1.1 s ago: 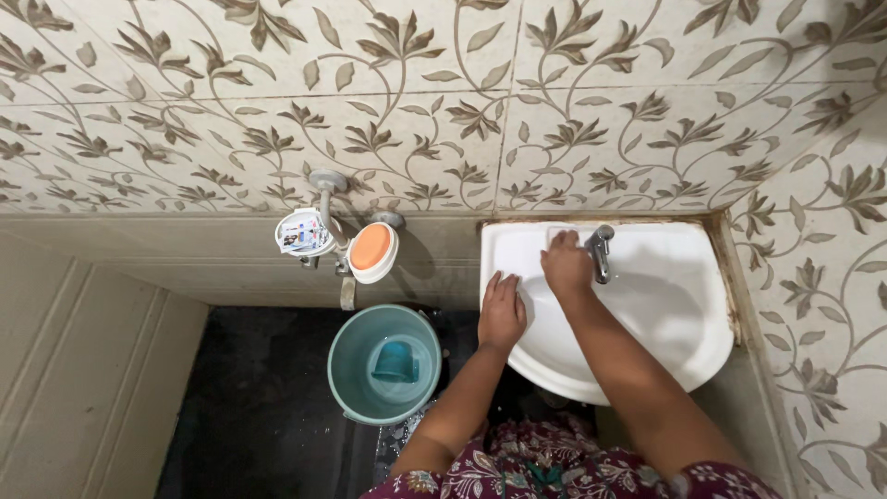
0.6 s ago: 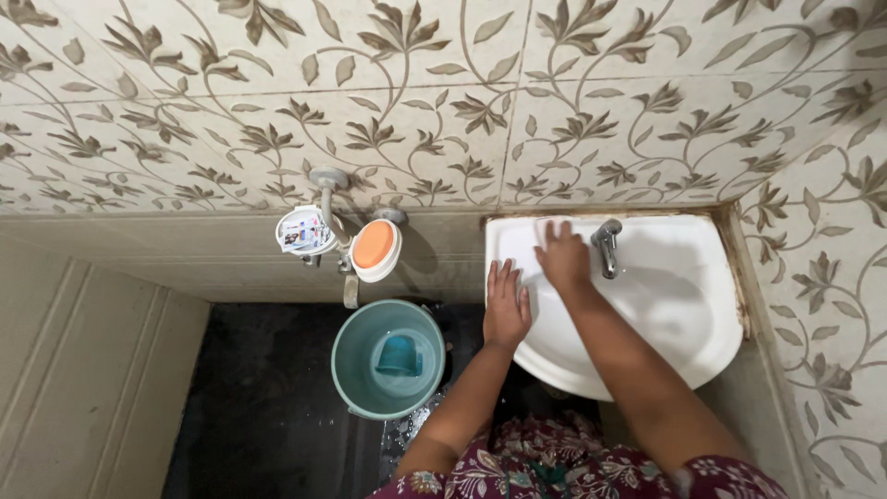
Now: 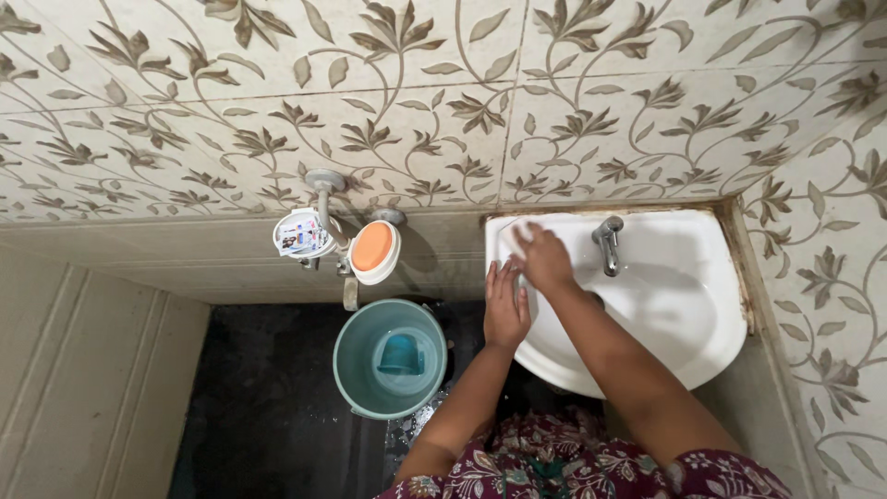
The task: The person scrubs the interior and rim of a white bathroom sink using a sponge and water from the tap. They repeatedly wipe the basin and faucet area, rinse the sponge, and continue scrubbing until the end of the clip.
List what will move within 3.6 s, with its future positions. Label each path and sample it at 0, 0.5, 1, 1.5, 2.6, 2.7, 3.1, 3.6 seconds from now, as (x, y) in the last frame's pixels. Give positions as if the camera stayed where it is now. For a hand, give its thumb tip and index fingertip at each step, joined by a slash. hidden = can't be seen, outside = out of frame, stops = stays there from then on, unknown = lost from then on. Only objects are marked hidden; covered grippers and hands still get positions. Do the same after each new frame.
white rectangular sponge: (524, 243) (517, 244) (583, 308) (570, 279) (566, 279) (598, 284) (570, 280) (571, 285)
left hand: (522, 289)/(518, 268) (522, 291)/(519, 268) (538, 290)/(536, 269) (540, 294)/(538, 271) stops
right hand: (513, 258)/(516, 228) (509, 256)/(509, 227) (577, 309)/(600, 284) (564, 274)/(600, 276) (572, 281)/(598, 283) (601, 276)/(630, 282) (577, 278)/(594, 281) (581, 276)/(583, 282)

